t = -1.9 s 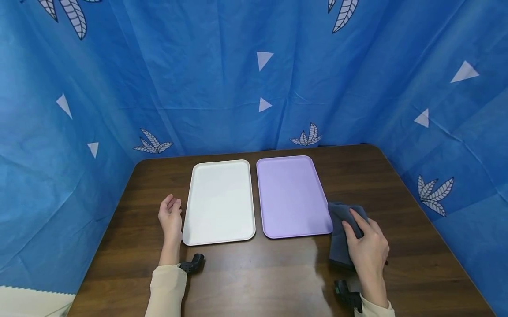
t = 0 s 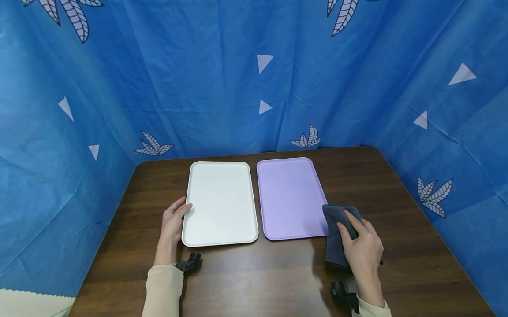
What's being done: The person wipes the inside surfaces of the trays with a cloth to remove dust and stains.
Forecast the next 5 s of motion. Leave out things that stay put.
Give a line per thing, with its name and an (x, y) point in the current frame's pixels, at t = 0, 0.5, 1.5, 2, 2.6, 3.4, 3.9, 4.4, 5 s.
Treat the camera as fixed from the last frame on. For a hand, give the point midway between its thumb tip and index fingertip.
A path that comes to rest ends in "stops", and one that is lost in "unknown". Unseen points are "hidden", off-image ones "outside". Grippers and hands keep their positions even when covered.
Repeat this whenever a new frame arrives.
white rectangular tray: (221, 203) (221, 202) (236, 185) (253, 186) (258, 187) stops
dark gray cloth: (344, 237) (340, 236) (336, 215) (311, 173) (288, 154) (273, 154) (247, 158) (241, 161) (259, 160)
left hand: (185, 202) (189, 198) (196, 183) (212, 185) (217, 186) (221, 185) (223, 185) (221, 186) (218, 186)
right hand: (345, 219) (341, 220) (338, 196) (313, 153) (285, 133) (269, 133) (239, 138) (231, 143) (251, 141)

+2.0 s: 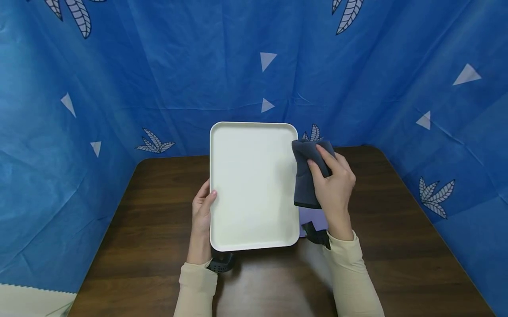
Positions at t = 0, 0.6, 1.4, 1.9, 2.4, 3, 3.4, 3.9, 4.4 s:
dark gray cloth: (313, 173) (289, 154) (275, 154) (248, 157) (243, 160) (261, 159) (277, 159) (282, 161) (269, 161)
left hand: (213, 184) (219, 185) stops
right hand: (315, 153) (288, 132) (271, 133) (241, 137) (233, 142) (253, 141) (274, 138) (281, 139) (265, 141)

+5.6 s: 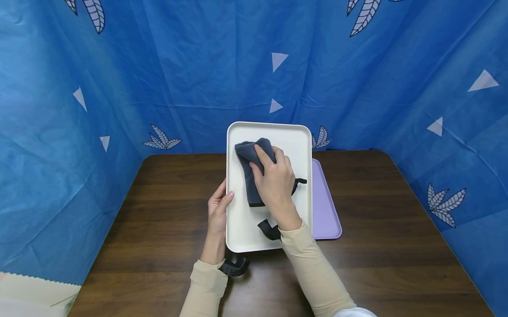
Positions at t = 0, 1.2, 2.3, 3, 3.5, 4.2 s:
dark gray cloth: (260, 171) (295, 170) (264, 175) (253, 179) (264, 179) (291, 178)
right hand: (252, 154) (293, 150) (258, 156) (245, 162) (258, 161) (289, 158)

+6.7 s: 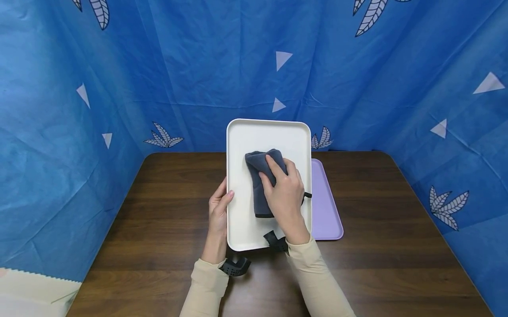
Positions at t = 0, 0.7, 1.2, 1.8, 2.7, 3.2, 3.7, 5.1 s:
dark gray cloth: (268, 182) (292, 182) (291, 184) (275, 183) (253, 190) (266, 188) (287, 186) (269, 190)
right hand: (263, 164) (291, 163) (291, 164) (272, 165) (245, 173) (261, 170) (285, 167) (264, 171)

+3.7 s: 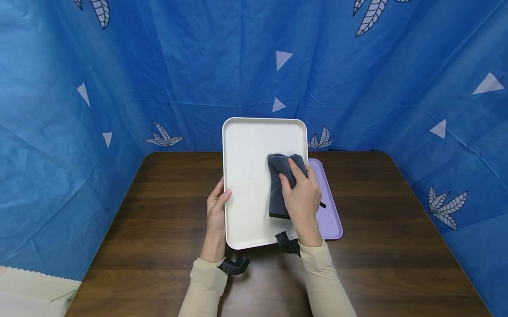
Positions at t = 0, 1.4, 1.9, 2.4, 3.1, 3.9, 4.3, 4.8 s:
dark gray cloth: (287, 186) (269, 190) (253, 193) (255, 194) (279, 192) (289, 192) (281, 194) (264, 197)
right hand: (285, 166) (264, 171) (246, 177) (246, 179) (274, 174) (289, 172) (280, 175) (260, 178)

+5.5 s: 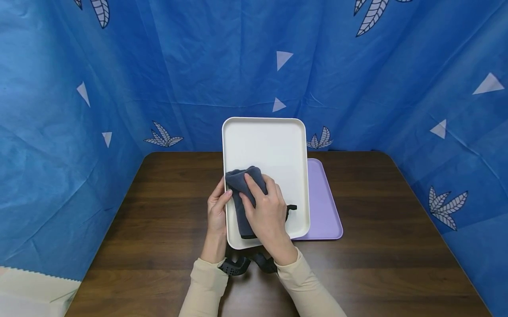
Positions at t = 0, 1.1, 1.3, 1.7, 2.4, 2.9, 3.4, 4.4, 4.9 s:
dark gray cloth: (250, 201) (286, 197) (291, 197) (291, 196) (268, 200) (252, 204) (257, 204) (293, 202) (283, 204)
right hand: (241, 185) (283, 178) (290, 177) (290, 177) (264, 181) (244, 188) (248, 188) (291, 183) (280, 185)

